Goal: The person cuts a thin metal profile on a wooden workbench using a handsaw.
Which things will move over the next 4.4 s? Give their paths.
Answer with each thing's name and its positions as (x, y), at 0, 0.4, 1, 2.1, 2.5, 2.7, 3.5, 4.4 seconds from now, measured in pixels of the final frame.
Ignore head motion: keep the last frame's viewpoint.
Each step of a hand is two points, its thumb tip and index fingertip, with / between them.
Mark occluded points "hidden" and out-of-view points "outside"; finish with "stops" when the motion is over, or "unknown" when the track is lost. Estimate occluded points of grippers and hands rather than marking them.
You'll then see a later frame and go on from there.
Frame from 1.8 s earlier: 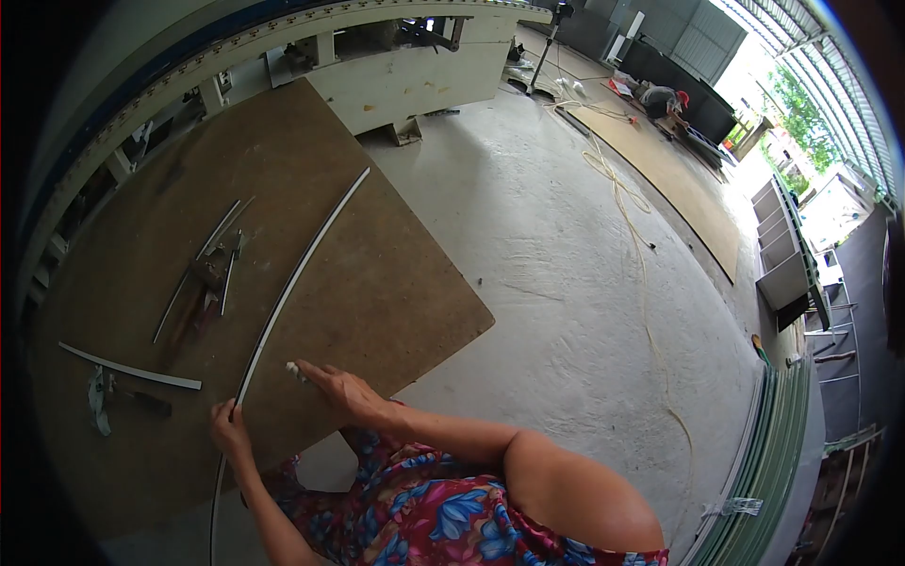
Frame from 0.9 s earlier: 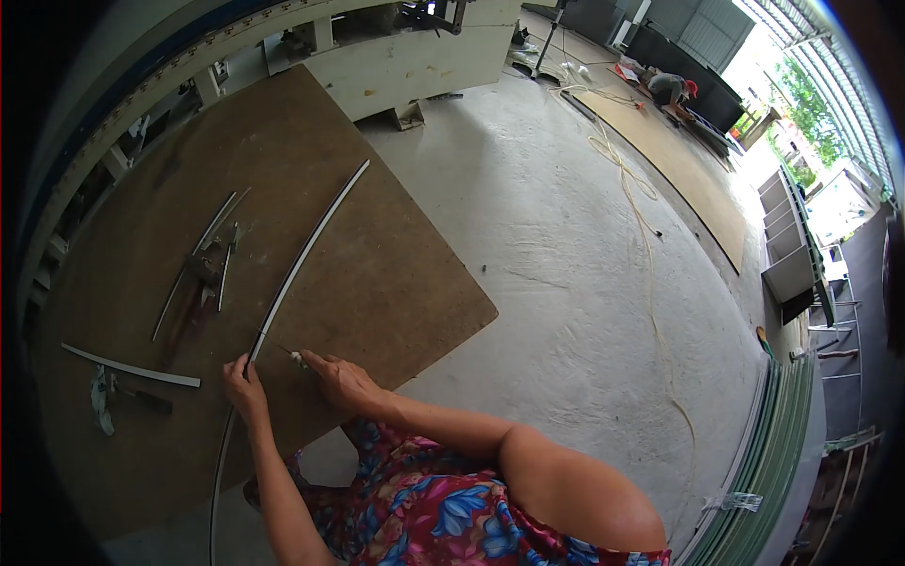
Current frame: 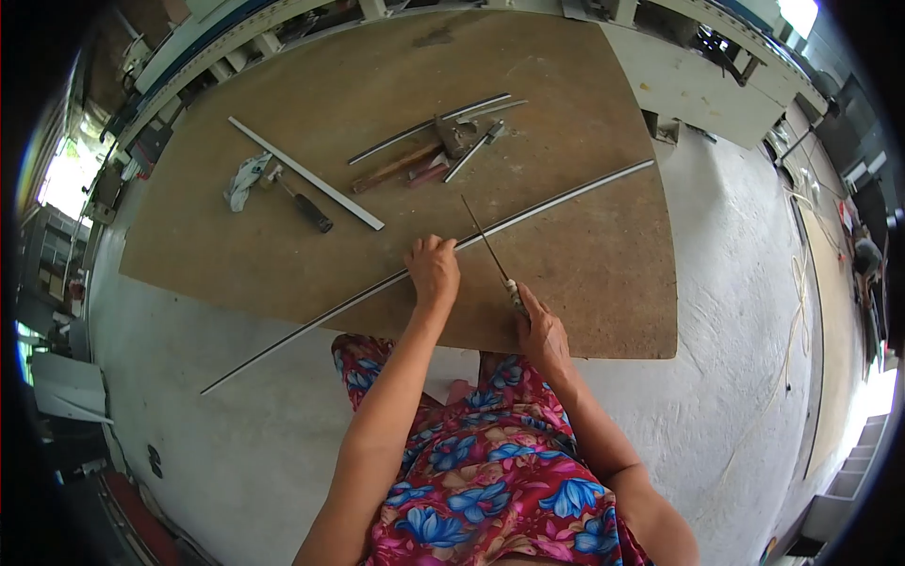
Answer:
left hand: (451, 253)/(452, 241) (469, 252)/(467, 229) (475, 239)/(473, 233) stops
right hand: (525, 318)/(524, 284) (525, 318)/(523, 286) (524, 319)/(523, 286) (530, 317)/(525, 285) (519, 302)/(517, 271) (528, 318)/(526, 285) (520, 299)/(518, 268) (524, 312)/(522, 282)

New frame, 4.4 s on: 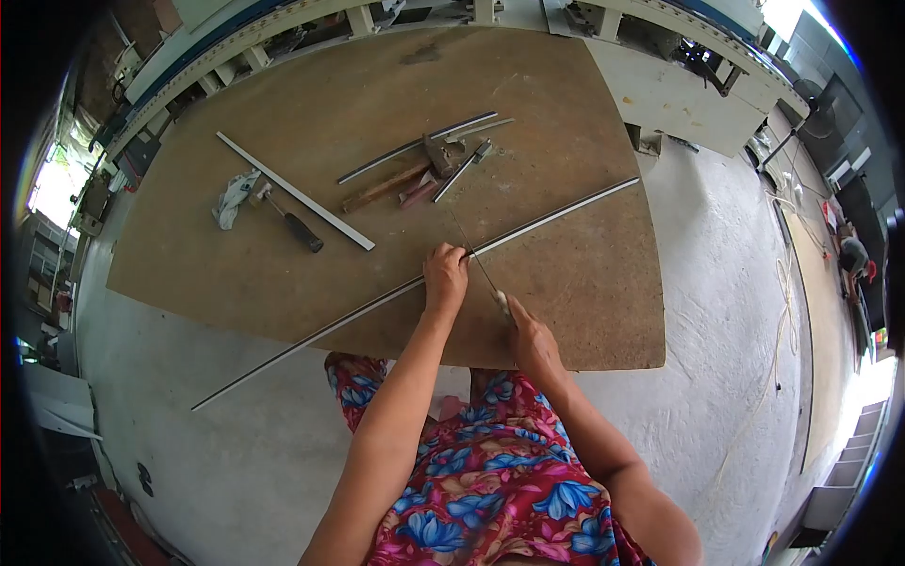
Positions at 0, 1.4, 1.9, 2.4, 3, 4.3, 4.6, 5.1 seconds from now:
long thin metal profile: (426, 276) (466, 262) (476, 254) (475, 254) (462, 264) (438, 276) (439, 277) (459, 270)
small handsaw with white-wrapped handle: (492, 283) (536, 302) (538, 293) (538, 292) (541, 303) (528, 292) stops
left hand: (464, 258)/(461, 253) (486, 256)/(487, 240) (489, 248)/(485, 241) (488, 246)/(484, 240) (481, 251)/(478, 246) (488, 261)/(484, 256) (489, 262)/(486, 257) (506, 255)/(502, 250)
right hand: (515, 329)/(513, 299) (549, 347)/(552, 317) stops

